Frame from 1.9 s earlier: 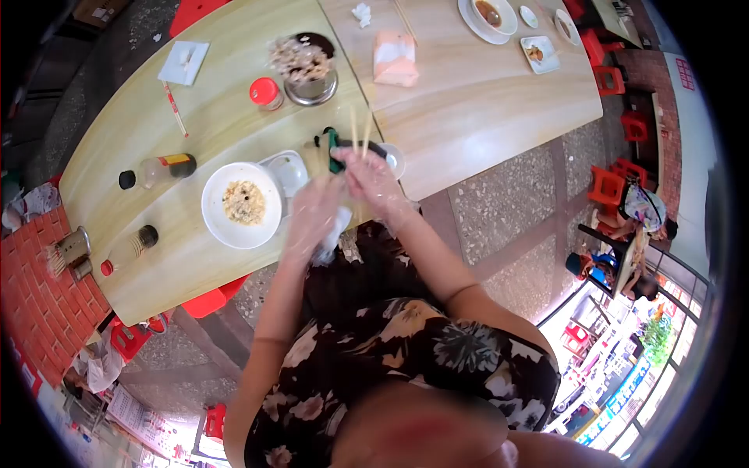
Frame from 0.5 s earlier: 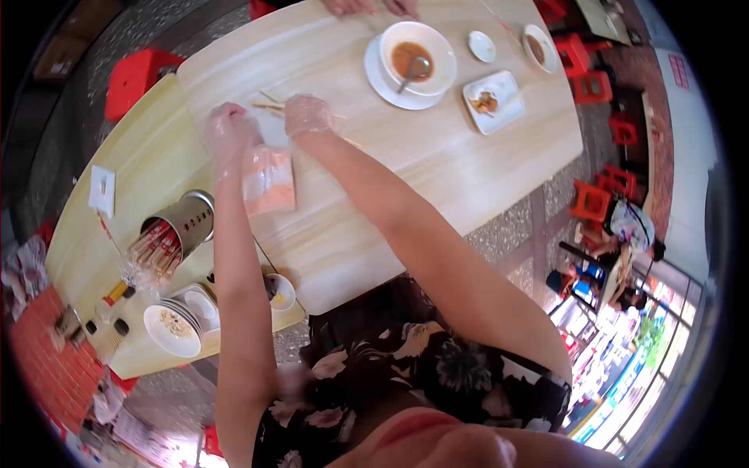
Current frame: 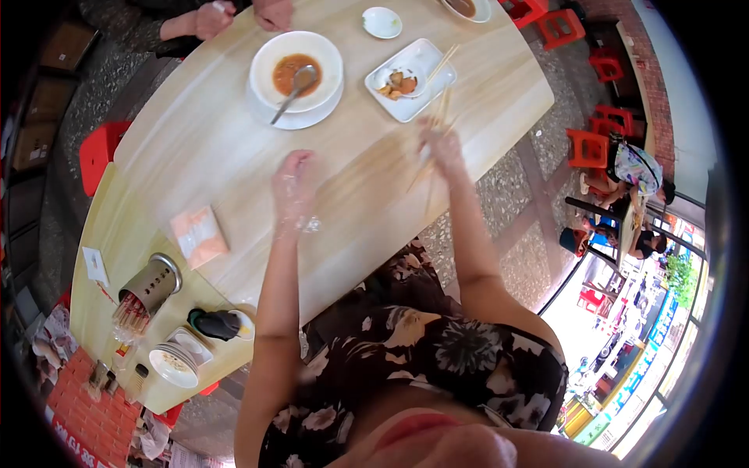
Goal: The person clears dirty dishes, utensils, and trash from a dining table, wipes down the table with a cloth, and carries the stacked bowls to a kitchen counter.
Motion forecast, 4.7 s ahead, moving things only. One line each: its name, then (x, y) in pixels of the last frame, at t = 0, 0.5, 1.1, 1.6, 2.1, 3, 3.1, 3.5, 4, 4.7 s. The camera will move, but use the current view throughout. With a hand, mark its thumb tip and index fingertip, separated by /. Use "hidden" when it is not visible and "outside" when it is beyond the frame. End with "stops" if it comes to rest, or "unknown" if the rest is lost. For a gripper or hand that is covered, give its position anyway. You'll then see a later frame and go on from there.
bunch of used wooden chopsticks: (435, 143) (465, 64) (507, 56) outside outside (474, 84) (486, 94) (481, 98) (567, 86) (542, 76)
crumpled white tissue: (327, 115) (463, 75) (498, 68) hidden hidden hidden hidden hidden (575, 84) (554, 61)
white rectangular plate: (410, 80) (418, 77) (423, 90) (426, 99) (423, 100) (424, 100) (420, 100) (428, 100) (532, 62) (519, 61)
small white dish with food scraps: (401, 83) (409, 79) (413, 91) (416, 98) (414, 97) (414, 98) (407, 98) (418, 97) (529, 58) (508, 49)
left hand: (309, 157)/(308, 155) (394, 111)/(382, 108) (398, 122)/(391, 116) (394, 119)/(384, 114) (358, 134)/(352, 135) (318, 137)/(319, 138) (356, 127)/(359, 132) (417, 115)/(408, 112) (551, 68)/(542, 67) (519, 52)/(516, 57)
right hand: (423, 129)/(420, 126) (454, 54)/(457, 61) (497, 44)/(497, 49) outside outside (452, 66)/(453, 64) (468, 84)/(469, 86) (469, 92)/(468, 93) (560, 77)/(555, 78) (538, 69)/(537, 71)

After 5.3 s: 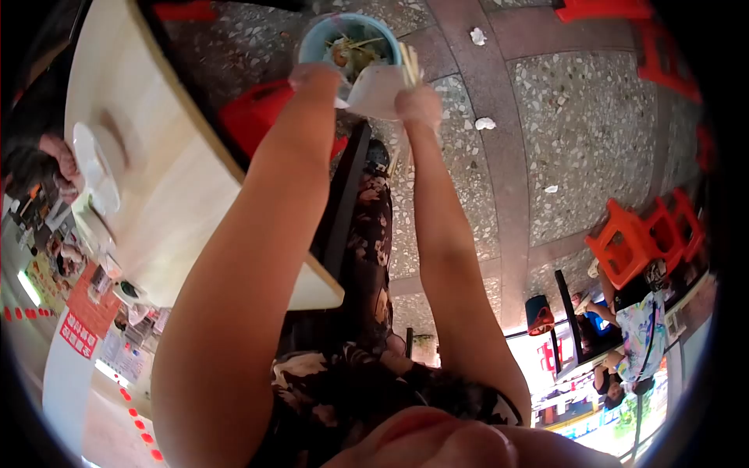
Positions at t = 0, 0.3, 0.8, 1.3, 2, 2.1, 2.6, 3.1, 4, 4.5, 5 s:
bunch of used wooden chopsticks: (410, 94) (506, 194) (227, 252) (204, 345) hidden hidden hidden hidden hidden hidden hidden
white rectangular plate: (377, 92) (450, 140) (192, 235) (177, 237) (177, 237) (177, 237) (177, 237) (177, 237) (177, 237) (199, 213) (170, 231)
small white dish with food scraps: (341, 91) (282, 134) (178, 238) (165, 250) (165, 250) (165, 250) (165, 250) (165, 250) (165, 250) (180, 234) (157, 257)
white soup bowl with stained rim: (96, 167) (96, 167) (96, 167) (96, 167) (96, 167) (96, 167) (104, 155) (122, 163) (135, 215) (150, 211) (150, 211)
metal spoon: (97, 247) (97, 247) (97, 247) (97, 247) (97, 247) (97, 247) (97, 247) (97, 247) (129, 277) (122, 270) (136, 278)
metal spoon: (102, 252) (102, 252) (102, 252) (102, 252) (102, 252) (102, 252) (110, 229) (128, 256) (131, 276) (123, 270) (136, 278)
left hand: (337, 85)/(325, 81) (385, 112)/(375, 111) (163, 254)/(169, 256) (162, 346)/(145, 300) (162, 301)/(150, 290) (162, 289)/(160, 278) (121, 234)/(121, 228) (144, 271)/(144, 268) (138, 297)/(144, 298) (129, 295)/(135, 296) (142, 310)/(146, 309)
right hand: (408, 93)/(413, 96) (496, 171)/(501, 168) (204, 243)/(210, 223) (191, 304)/(200, 291) (315, 20)/(332, 0) (237, 103)/(252, 90) (103, 222)/(115, 206) (114, 231)/(113, 210) (111, 278)/(109, 264) (178, 239)/(181, 236) (164, 275)/(165, 259)

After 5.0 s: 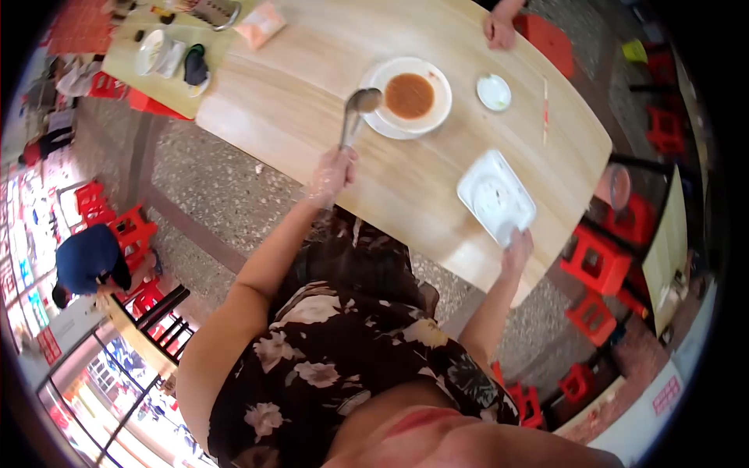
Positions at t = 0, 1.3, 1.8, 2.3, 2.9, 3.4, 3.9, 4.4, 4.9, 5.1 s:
white rectangular plate: (496, 197) (476, 171) (476, 171) (466, 184) (425, 188) (242, 93) (178, 97) (181, 73) (187, 78) (187, 78)
small white dish with food scraps: (488, 195) (407, 111) (407, 111) hidden hidden hidden hidden hidden hidden hidden
small white dish with green residue: (494, 91) (494, 91) (426, 115) (397, 122) stops
metal spoon: (355, 113) (371, 91) (378, 96) (366, 119) stops
metal spoon: (360, 116) (374, 94) (383, 99) (368, 122) stops
stack of white bowls with leftover noodles: (151, 51) (151, 51) (151, 51) (151, 51) (151, 51) (155, 51) (159, 51) (162, 34) (151, 39) (148, 57)
white rectangular plate with saucer: (172, 58) (172, 58) (172, 58) (172, 58) (172, 58) (172, 58) (172, 58) (172, 58) (175, 21) (176, 41)
left hand: (349, 152)/(355, 160) (362, 116)/(361, 118) (371, 116)/(373, 126) (366, 106)/(363, 115) (319, 90)/(317, 88) (140, 76)/(148, 76) (140, 56)/(151, 56) (151, 38)/(160, 36) (142, 43)/(152, 40) (141, 59)/(153, 57)
right hand: (516, 228)/(516, 221) (505, 127)/(506, 135) (447, 119)/(452, 129) (498, 191)/(500, 193) (471, 187)/(471, 186) (247, 85)/(257, 86) (183, 93)/(189, 91) (183, 51)/(190, 46) (175, 17)/(193, 24) (177, 39)/(190, 48)

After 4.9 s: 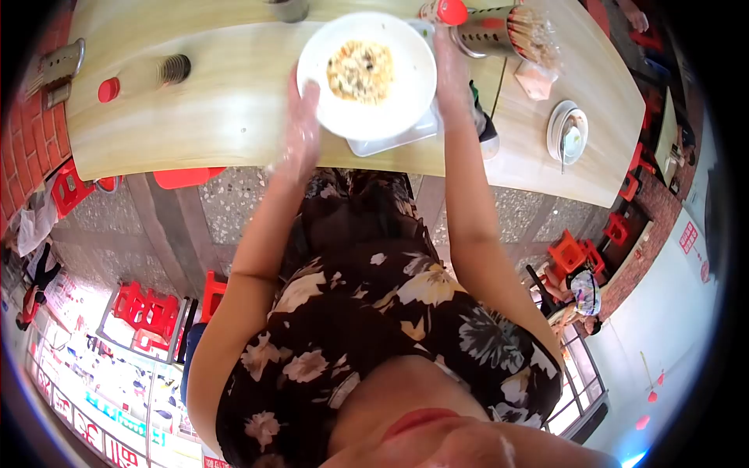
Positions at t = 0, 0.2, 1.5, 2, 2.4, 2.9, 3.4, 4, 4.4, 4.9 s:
small white dish with green residue: (572, 142) (572, 142) (572, 142) (572, 142) (568, 139) (542, 127) (537, 148) (396, 148) (390, 133) (387, 132)
white soup bowl with stained rim: (570, 133) (570, 133) (570, 133) (570, 133) (547, 123) (521, 117) (516, 129) (386, 128) (381, 123) (379, 124)
round white plate: (558, 129) (558, 129) (558, 129) (558, 129) (561, 118) (545, 120) stops
metal spoon: (552, 127) (552, 127) (552, 127) (552, 127) (534, 135) (502, 115) (495, 119) (348, 155) (343, 143) (344, 153)
metal spoon: (553, 128) (553, 128) (553, 128) (553, 128) (536, 137) (503, 117) (496, 122) (354, 156) (349, 146) (350, 156)
stack of white bowls with leftover noodles: (366, 75) (378, 117) (383, 124) (383, 124) (383, 124) (383, 124) (368, 123) (385, 144) (381, 129) (375, 127)
white rectangular plate with saucer: (425, 37) (424, 78) (433, 97) (433, 97) (433, 97) (433, 97) (433, 97) (433, 97) (433, 97) (421, 78)
chopsticks in red and white wrapper: hidden hidden (535, 1) hidden hidden hidden (547, 18) stops
left hand: (311, 82)/(303, 68) (331, 120)/(322, 103) (536, 16)/(541, 16) (597, 52)/(607, 42) (575, 135)/(567, 122) (405, 190)/(393, 182) (356, 162)/(350, 143) (331, 133)/(338, 107) (323, 120)/(329, 97) (317, 117)/(327, 101)
right hand: (438, 35)/(432, 43) (444, 78)/(436, 86) (550, 48)/(550, 38) (593, 151)/(594, 147) (573, 141)/(566, 135) (553, 144)/(549, 135) (550, 168)/(550, 154) (433, 148)/(438, 127) (479, 136)/(481, 140) (434, 86)/(434, 81)

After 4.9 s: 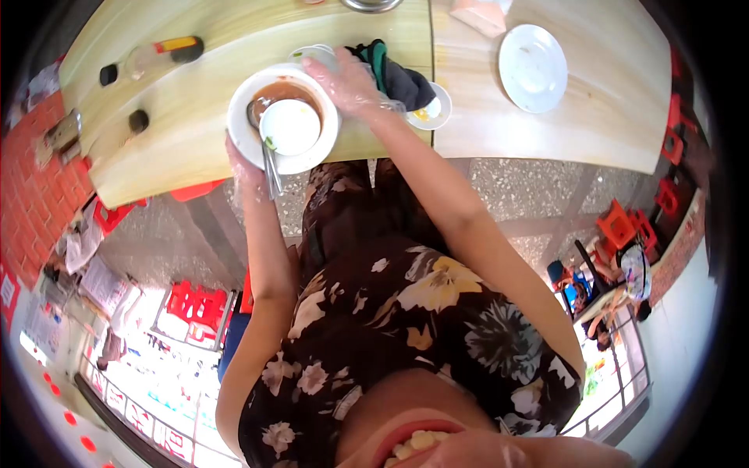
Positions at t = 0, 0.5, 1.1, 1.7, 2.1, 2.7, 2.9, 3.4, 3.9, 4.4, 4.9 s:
small white dish with green residue: (289, 126) (476, 123) (555, 93) (555, 93) hidden hidden hidden hidden hidden hidden hidden
white soup bowl with stained rim: (283, 119) (485, 111) (563, 86) stops
metal spoon: (266, 154) (430, 135) (533, 93) (533, 93) (533, 93) hidden hidden hidden hidden hidden hidden
metal spoon: (270, 156) (439, 139) (537, 96) (537, 96) (537, 96) hidden hidden hidden hidden hidden hidden
stack of white bowls with leftover noodles: (281, 124) (471, 114) (542, 84) stops
white rectangular plate with saucer: (314, 58) (531, 69) (514, 69) (514, 69) (514, 69) (514, 69) (514, 69) hidden hidden hidden hidden
small white dish with yellow residue: (428, 106) (428, 106) (428, 106) (515, 122) (563, 93) (563, 93) (563, 93) (563, 93) (563, 93) hidden hidden
green and dark gray cloth: (394, 77) (394, 77) (394, 77) (394, 77) (394, 77) (382, 72) (388, 67) (382, 63) (330, 116) (272, 189) (239, 121)
flat white paper napkin: outside outside outside outside outside outside outside outside (163, 227) (119, 214) hidden
left hand: (226, 132)/(242, 112) (397, 68)/(424, 63) (467, 127)/(439, 120) (521, 126)/(513, 132) (508, 96)/(483, 84) outside outside (272, 2)/(271, 1) (150, 234)/(155, 229) (116, 215)/(115, 221) (109, 195)/(87, 184)
right hand: (306, 66)/(339, 54) (549, 77)/(519, 71) (609, 82)/(591, 74) (625, 107)/(615, 97) (622, 129)/(622, 115) (354, 94)/(362, 61) (352, 79)/(356, 55) (352, 80)/(352, 59) (297, 121)/(316, 104) (235, 201)/(252, 181) (222, 133)/(221, 120)

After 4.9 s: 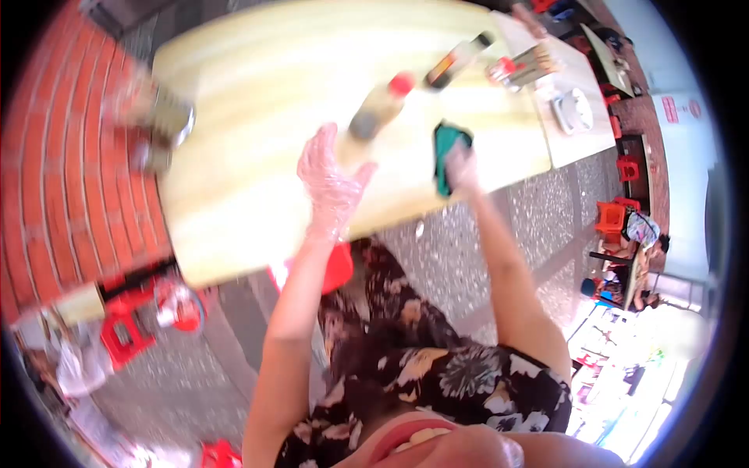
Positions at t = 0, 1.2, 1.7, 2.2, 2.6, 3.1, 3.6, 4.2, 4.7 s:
green and dark gray cloth: (451, 157) (311, 155) (298, 203) (302, 196) (536, 150) (390, 83) (220, 87) (422, 28) (475, 46)
red-capped condiment bottle: (380, 106) (144, 196) stops
black-capped bottle with yellow label: (458, 61) (458, 61) (458, 61) (458, 61) (456, 58) (358, 77) (256, 117) (310, 39) (402, 13)
left hand: (366, 170)/(329, 134) (130, 186)/(115, 190) (144, 191)/(123, 190) (363, 134)/(354, 108) (479, 53)/(471, 36) (385, 43)/(355, 28) (240, 91)/(225, 86) (309, 13)/(298, 7) outside
right hand: (454, 157)/(465, 140) (289, 167)/(300, 137) (303, 217)/(299, 192) (319, 185)/(314, 164) (536, 139)/(540, 132) (399, 88)/(395, 81) (223, 81)/(216, 72) (416, 30)/(420, 25) (474, 38)/(484, 37)

